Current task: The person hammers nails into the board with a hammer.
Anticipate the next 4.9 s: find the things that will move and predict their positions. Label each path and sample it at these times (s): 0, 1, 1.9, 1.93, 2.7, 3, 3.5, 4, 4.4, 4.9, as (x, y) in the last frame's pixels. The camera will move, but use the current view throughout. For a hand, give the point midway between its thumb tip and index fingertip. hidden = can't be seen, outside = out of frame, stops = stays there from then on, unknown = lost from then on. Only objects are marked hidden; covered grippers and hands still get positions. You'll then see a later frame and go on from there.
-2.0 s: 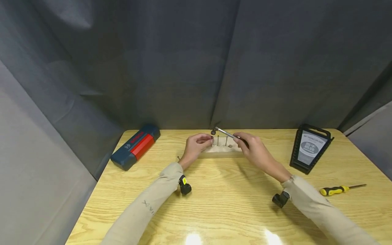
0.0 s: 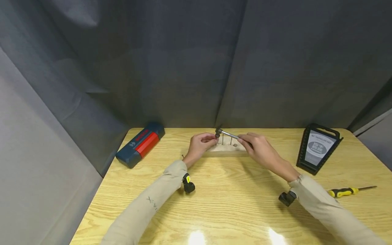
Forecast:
small claw hammer with black grip: (235, 137) hidden (246, 135) (245, 135) (244, 137) (244, 138) (246, 137) (243, 138) (241, 137) (240, 137)
thin metal nail: (183, 157) (183, 157) (183, 157) (183, 157) (184, 161) (182, 160) (188, 147) (208, 140) (211, 140) (212, 140)
left hand: (223, 139) (222, 138) (202, 137) (201, 139) (189, 160) (186, 160) (195, 143) (214, 134) (218, 135) (219, 137)

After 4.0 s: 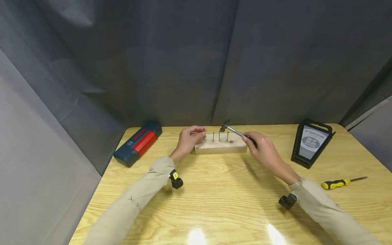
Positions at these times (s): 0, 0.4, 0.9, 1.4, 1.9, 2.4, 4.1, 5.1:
small claw hammer with black grip: (239, 134) (237, 134) (236, 133) (229, 132) (226, 133) (230, 121) (225, 135) (227, 133)
right hand: (247, 137) (244, 137) (243, 136) (237, 135) (233, 135) (235, 127) (232, 134) (233, 135)

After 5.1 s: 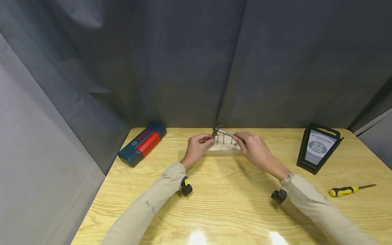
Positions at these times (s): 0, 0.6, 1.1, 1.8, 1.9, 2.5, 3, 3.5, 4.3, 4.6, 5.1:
small claw hammer with black grip: (232, 135) (230, 135) (232, 134) (234, 124) (239, 121) (229, 137) (230, 137) (235, 136) (245, 135) (248, 142) (262, 145)
right hand: (237, 137) (237, 138) (238, 137) (241, 128) (243, 128) (236, 139) (237, 138) unknown

